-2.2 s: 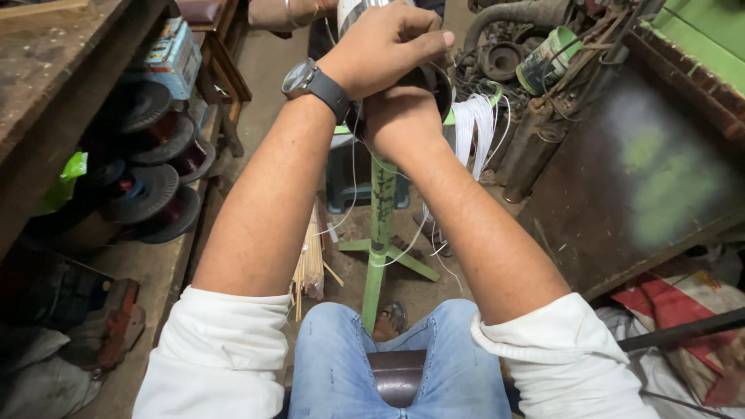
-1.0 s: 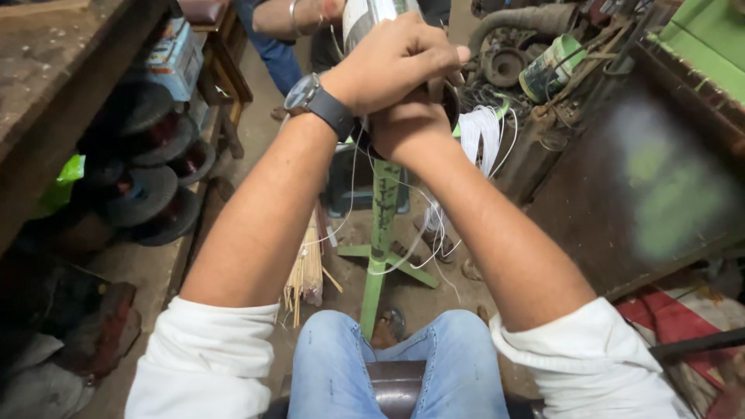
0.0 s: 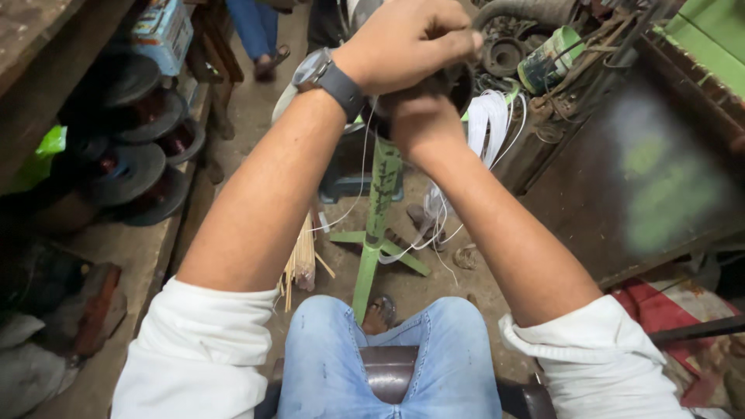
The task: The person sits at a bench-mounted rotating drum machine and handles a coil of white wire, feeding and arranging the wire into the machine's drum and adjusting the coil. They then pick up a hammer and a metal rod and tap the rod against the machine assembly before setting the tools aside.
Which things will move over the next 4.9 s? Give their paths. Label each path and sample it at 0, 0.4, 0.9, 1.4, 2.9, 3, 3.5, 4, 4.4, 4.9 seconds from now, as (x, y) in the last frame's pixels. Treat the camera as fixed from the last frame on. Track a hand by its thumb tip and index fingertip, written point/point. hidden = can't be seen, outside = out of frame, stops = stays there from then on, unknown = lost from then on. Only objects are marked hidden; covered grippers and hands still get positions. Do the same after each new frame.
steel cylindrical drum (motor stator): (413, 49) (403, 43) (406, 35) (408, 41) (394, 65) (388, 63) (341, 73) (388, 77) (442, 82) (432, 57)
coil of white wire: (483, 134) (483, 134) (483, 134) (483, 134) (477, 153) (473, 158) (349, 184) (342, 143) (333, 92) (328, 101)
left hand: (473, 43)/(464, 54) (389, 120)/(400, 84) (407, 107)/(411, 78) (409, 105)/(402, 99) (430, 133)/(411, 109) (423, 130)/(402, 111) (297, 103)/(297, 69) unknown
right hand: (398, 114)/(390, 95) (429, 119)/(426, 81) (429, 91)/(443, 84) (424, 107)/(432, 100) (524, 284)/(523, 277) (521, 285)/(521, 277) (517, 289)/(523, 274) (510, 289)/(516, 273) (505, 290)/(509, 274) (501, 267)/(513, 250)

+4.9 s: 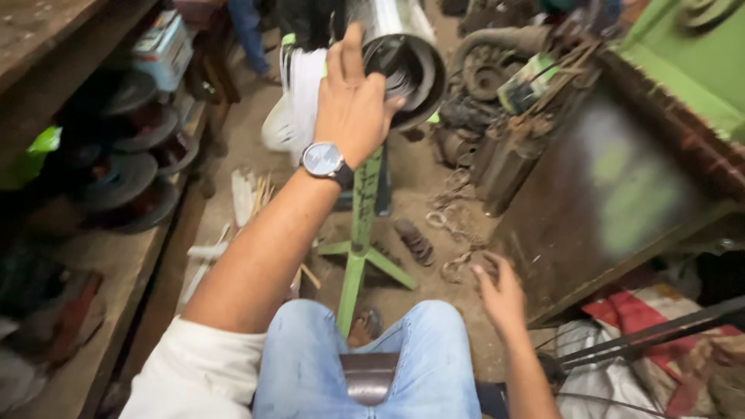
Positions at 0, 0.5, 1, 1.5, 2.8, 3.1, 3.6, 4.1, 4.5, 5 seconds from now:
left hand: (400, 104)/(375, 94) (385, 103)/(373, 98) (394, 127)/(385, 96) (393, 110)/(388, 111) (384, 132)/(390, 119) (384, 129)/(390, 116) (427, 137)/(404, 118) (418, 128)/(397, 129) (420, 133)/(404, 118) (364, 125)/(381, 100)
right hand: (474, 265)/(487, 249) (399, 134)/(400, 71) (409, 124)/(408, 94) (434, 123)/(418, 97) (440, 114)/(429, 100) (443, 114)/(435, 103) (439, 129)/(426, 102) (436, 131)/(432, 105) (439, 124)/(426, 99) (412, 139)/(421, 106)

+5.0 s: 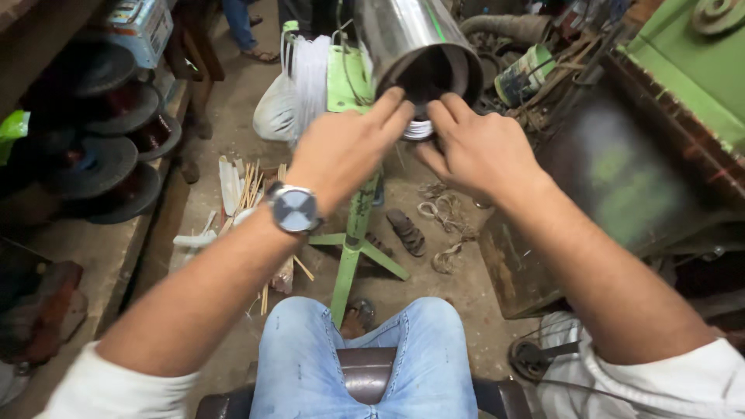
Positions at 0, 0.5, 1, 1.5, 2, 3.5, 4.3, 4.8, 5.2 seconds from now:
steel cylindrical drum (motor stator): (417, 56) (402, 52) (380, 50) (388, 47) (389, 45) (392, 67) (421, 82) (412, 78) (407, 73)
coil of white wire: (307, 88) (307, 88) (307, 88) (307, 88) (307, 88) (307, 88) (307, 88) (307, 88) (320, 131)
left hand: (383, 130)/(403, 104) (388, 107)/(391, 98) (384, 90)/(376, 92) (380, 113)/(373, 107) (363, 113)/(372, 95) (375, 91)/(369, 94) (382, 126)/(390, 98) unknown
right hand: (429, 145)/(440, 110) (440, 118)/(434, 102) (429, 116)/(423, 95) (422, 123)/(421, 105) (397, 118)/(409, 97) (402, 95)/(408, 98) (403, 155)/(410, 100) (526, 270)/(550, 250) (501, 286)/(509, 276)

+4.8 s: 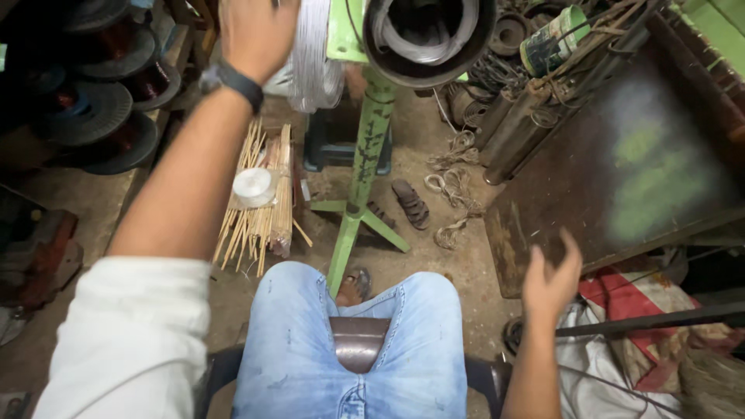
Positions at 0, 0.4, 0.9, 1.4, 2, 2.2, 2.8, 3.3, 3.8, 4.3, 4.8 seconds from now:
steel cylindrical drum (motor stator): (428, 26) (422, 14) outside (368, 13) outside outside (437, 15) (434, 12) (444, 5) outside (431, 16)
coil of white wire: (314, 52) (322, 89) (334, 144) (447, 134) stops
right hand: (534, 250)/(563, 229) (505, 265)/(514, 255) (510, 253)/(509, 248) (536, 188)/(533, 166) (451, 76)/(457, 28) (452, 62)/(452, 22) (450, 79)/(438, 54) (450, 74)/(444, 46) (461, 65)/(461, 68) (447, 88)/(440, 49) (439, 85)/(434, 58)

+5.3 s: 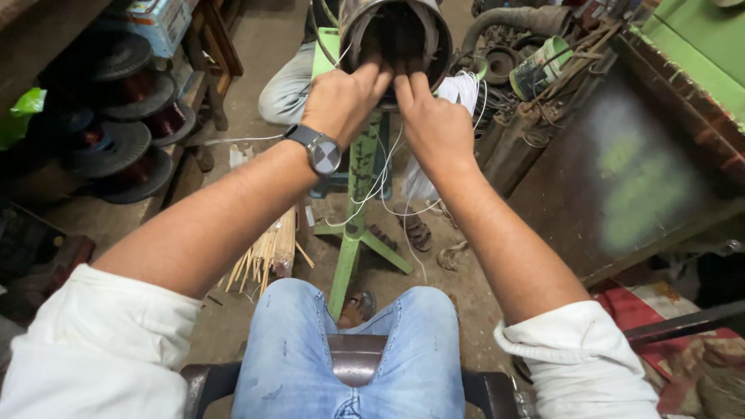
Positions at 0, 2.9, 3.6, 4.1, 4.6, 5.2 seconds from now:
steel cylindrical drum (motor stator): (393, 37) hidden (379, 55) stops
short dark metal rod: hidden hidden hidden (503, 298) (499, 292) (365, 246)

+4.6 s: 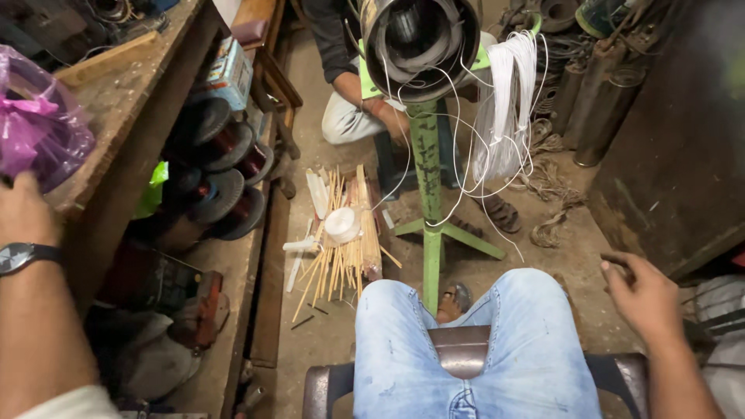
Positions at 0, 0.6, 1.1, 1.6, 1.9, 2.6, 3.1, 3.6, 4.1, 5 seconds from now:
steel cylindrical drum (motor stator): (419, 35) (419, 35) (432, 31) (447, 14) (450, 11) outside outside (433, 4) (419, 4) (407, 15)
short dark metal rod: (617, 262) (448, 236) (503, 36) (477, 5) (465, 15) (461, 23) (453, 33) hidden hidden hidden
left hand: (50, 185)/(48, 167) (422, 253)/(431, 233) (396, 61)/(398, 20) (492, 75)/(459, 56) (481, 48)/(478, 53) (474, 51)/(480, 54) (470, 63)/(466, 49) (455, 74)/(446, 43) (455, 76)/(446, 43) (413, 129)/(414, 102)
right hand: (603, 265)/(608, 253) (441, 244)/(437, 209) (558, 66)/(560, 49) (531, 22)/(511, 17) (525, 30)/(502, 23) (493, 16)/(470, 18) (479, 27)/(468, 29) (486, 36)/(494, 39) (486, 31)/(496, 36) (492, 100)/(468, 77)

